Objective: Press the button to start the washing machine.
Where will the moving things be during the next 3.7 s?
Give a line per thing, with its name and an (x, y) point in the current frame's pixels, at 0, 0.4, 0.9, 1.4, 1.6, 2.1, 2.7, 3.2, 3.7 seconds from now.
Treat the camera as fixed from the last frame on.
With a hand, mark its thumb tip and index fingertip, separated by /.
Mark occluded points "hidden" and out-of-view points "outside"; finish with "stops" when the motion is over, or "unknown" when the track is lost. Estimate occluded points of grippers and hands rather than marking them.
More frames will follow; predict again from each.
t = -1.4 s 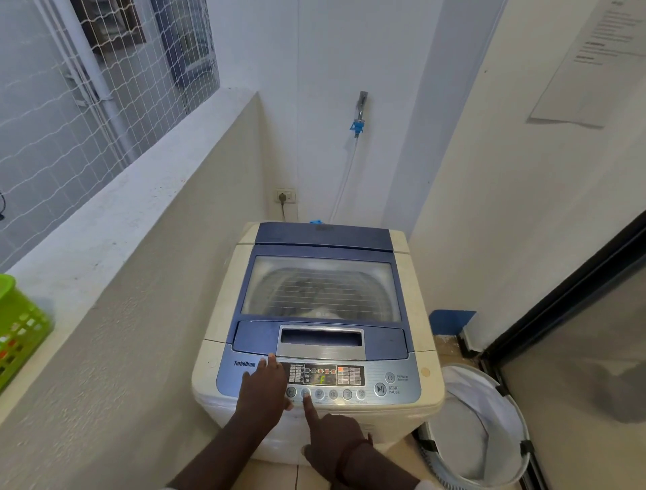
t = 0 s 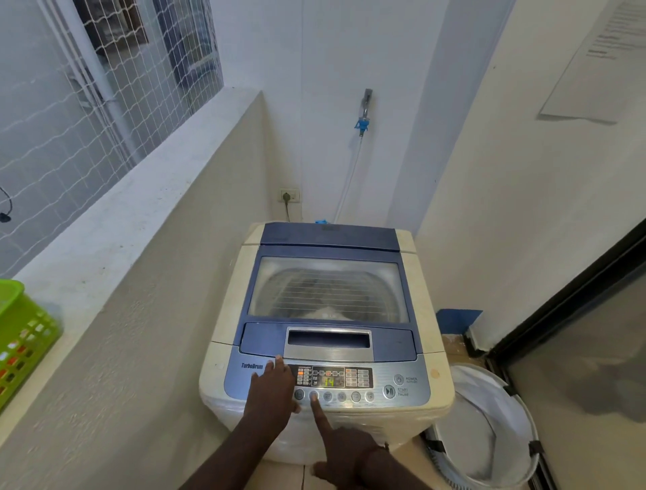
right hand: (311, 471)/(310, 391) (313, 463)/(316, 394) (363, 435)/(376, 384) (373, 438)/(391, 385) (375, 424)/(388, 385) (391, 405)/(391, 398) (377, 419)/(391, 378) (376, 420)/(391, 377) (368, 418)/(392, 377)

